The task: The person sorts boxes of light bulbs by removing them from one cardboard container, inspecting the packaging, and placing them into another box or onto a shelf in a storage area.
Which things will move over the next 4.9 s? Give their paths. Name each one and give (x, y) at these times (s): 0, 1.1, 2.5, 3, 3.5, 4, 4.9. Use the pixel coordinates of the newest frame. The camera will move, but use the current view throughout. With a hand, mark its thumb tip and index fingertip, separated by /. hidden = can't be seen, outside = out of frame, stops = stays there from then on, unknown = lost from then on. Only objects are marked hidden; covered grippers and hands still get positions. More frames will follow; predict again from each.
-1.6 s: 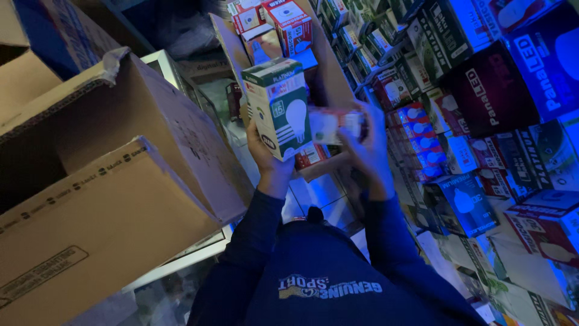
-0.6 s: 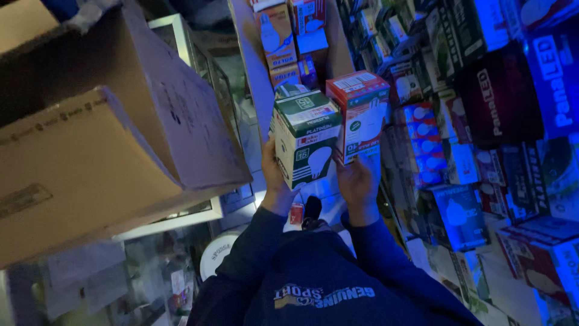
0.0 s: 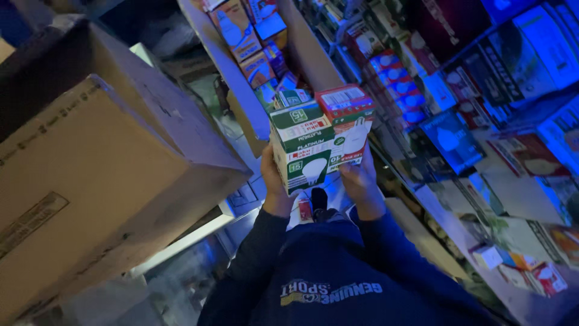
green and white Platinum bulb box: (303, 147) (477, 302) outside outside outside outside outside
green and white Platinum bulb box: (291, 99) (485, 254) outside outside outside outside outside
small red and white LED bulb box: (347, 125) outside outside outside outside outside outside
left hand: (269, 143)/(287, 130) (444, 288)/(466, 285) outside outside outside outside outside
right hand: (345, 167)/(348, 121) outside/(555, 305) outside outside outside outside outside

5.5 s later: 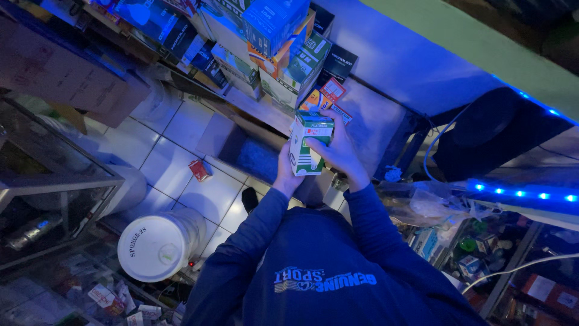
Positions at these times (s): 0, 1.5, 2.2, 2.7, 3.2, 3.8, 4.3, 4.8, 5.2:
green and white Platinum bulb box: (310, 147) (349, 146) (355, 102) (342, 99) (344, 101) stops
green and white Platinum bulb box: (310, 115) (292, 135) (310, 125) (318, 115) (337, 98) (317, 102) stops
left hand: (291, 141)/(306, 136) (300, 148)/(281, 132) (317, 139)/(300, 117) (321, 132)/(305, 105) (316, 132)/(305, 104) (315, 132)/(310, 109) (309, 139)/(303, 116) (231, 184)/(219, 162) (141, 205)/(134, 190)
right hand: (310, 141)/(323, 114) (342, 158)/(360, 134) (347, 112)/(368, 89) (343, 116)/(356, 96) (336, 116)/(354, 93) (317, 109)/(326, 87) (313, 127)/(327, 106) (268, 173)/(270, 147) (174, 182)/(173, 163)

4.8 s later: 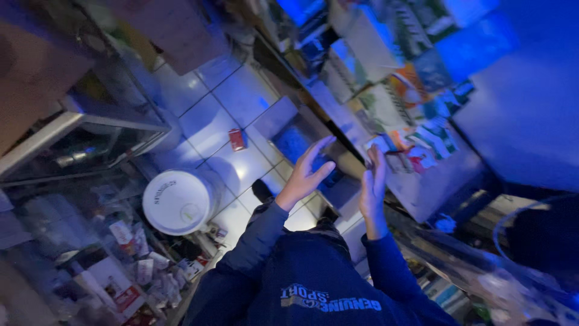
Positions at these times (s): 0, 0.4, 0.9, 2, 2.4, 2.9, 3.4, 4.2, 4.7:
left hand: (334, 166)/(330, 140) (241, 146)/(239, 129) (164, 83)/(160, 66) outside outside outside outside outside outside
right hand: (367, 171)/(377, 148) (274, 138)/(280, 120) (205, 63)/(207, 46) outside outside outside outside outside outside

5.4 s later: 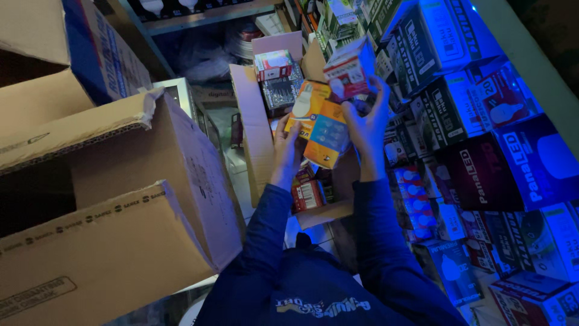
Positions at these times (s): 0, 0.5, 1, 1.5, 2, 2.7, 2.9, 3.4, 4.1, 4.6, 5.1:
red and white Yusicon SKEM bulb box: (350, 70) (315, 92) (290, 80) (290, 80) (290, 80) (298, 81) (334, 71) (358, 120) (373, 190) (372, 311) outside
orange Volto bulb box: (309, 107) (275, 124) (292, 116) (293, 115) (257, 112) (252, 112) (256, 111) (291, 135) (300, 175) (309, 228) (351, 288)
orange Volto bulb box: (327, 138) (307, 155) (324, 133) (319, 141) (292, 128) (286, 129) (290, 130) (316, 169) (316, 215) (314, 270) outside
left hand: (297, 125)/(296, 114) (274, 140)/(261, 136) (280, 139)/(266, 129) (274, 138)/(283, 124) (244, 133)/(241, 120) (240, 132)/(245, 119) (243, 133)/(251, 120) (274, 148)/(262, 128) (277, 188)/(270, 156) (279, 231)/(291, 216) (324, 281)/(337, 264)
right hand: (346, 106)/(370, 78) (311, 120)/(315, 98) (350, 106)/(352, 100) (347, 124)/(349, 114) (337, 94)/(342, 81) (300, 101)/(316, 80) (346, 90)/(354, 71) (376, 138)/(382, 119) (354, 212)/(404, 195) (343, 306)/(413, 307) outside

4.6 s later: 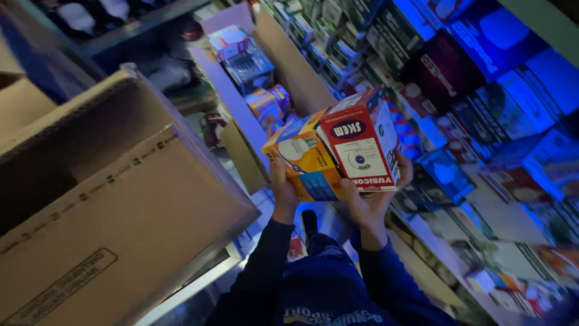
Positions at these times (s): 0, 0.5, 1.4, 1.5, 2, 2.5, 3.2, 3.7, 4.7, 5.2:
red and white Yusicon SKEM bulb box: (364, 142) (445, 209) (554, 319) outside outside outside outside outside outside outside
orange Volto bulb box: (301, 145) (348, 175) (411, 251) (407, 256) (402, 313) outside outside outside outside outside
orange Volto bulb box: (317, 184) (361, 216) (428, 293) (425, 299) outside outside outside outside outside outside
left hand: (276, 159)/(283, 146) (327, 184)/(334, 169) (389, 271)/(388, 248) (385, 278)/(384, 256) outside/(386, 308) outside outside outside outside outside
right hand: (346, 178)/(400, 155) (401, 221)/(460, 206) (472, 294)/(516, 276) (478, 312)/(524, 289) outside outside outside outside outside outside

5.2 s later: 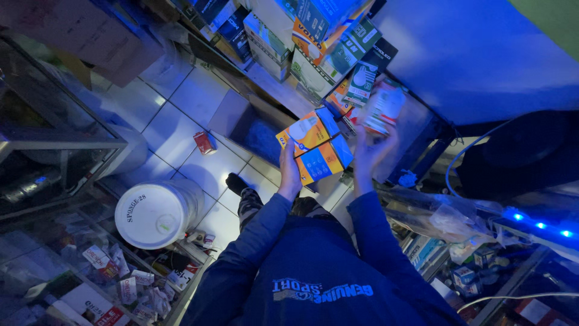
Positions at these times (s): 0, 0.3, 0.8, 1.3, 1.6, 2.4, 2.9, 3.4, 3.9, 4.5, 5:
red and white Yusicon SKEM bulb box: (384, 108) (378, 101) (366, 95) stops
orange Volto bulb box: (308, 131) (309, 129) (313, 137) (301, 125) (297, 115) (297, 117) (310, 119) (306, 126) (307, 125) (309, 126) (317, 128)
orange Volto bulb box: (323, 160) (323, 159) (323, 170) (316, 159) (322, 148) (333, 132) (348, 118) (384, 90) (367, 87) (361, 85) (363, 84)
left hand: (288, 141)/(295, 135) (288, 140)/(297, 135) (290, 143)/(297, 134) (280, 137)/(282, 125) (277, 135)/(280, 122) (277, 145)/(278, 129) (290, 145)/(290, 128) (290, 146)/(285, 132) (291, 146)/(288, 132) (293, 145)/(287, 130) (300, 145)/(290, 129)
right hand: (360, 127)/(386, 124) (369, 133)/(384, 122) (345, 155)/(357, 130) (327, 169)/(345, 129) (340, 150)/(354, 128) (338, 148)/(333, 131) (349, 146)/(342, 132) (392, 116)/(380, 107) (378, 107)/(367, 99) (366, 114)/(365, 104) (354, 139)/(373, 117)

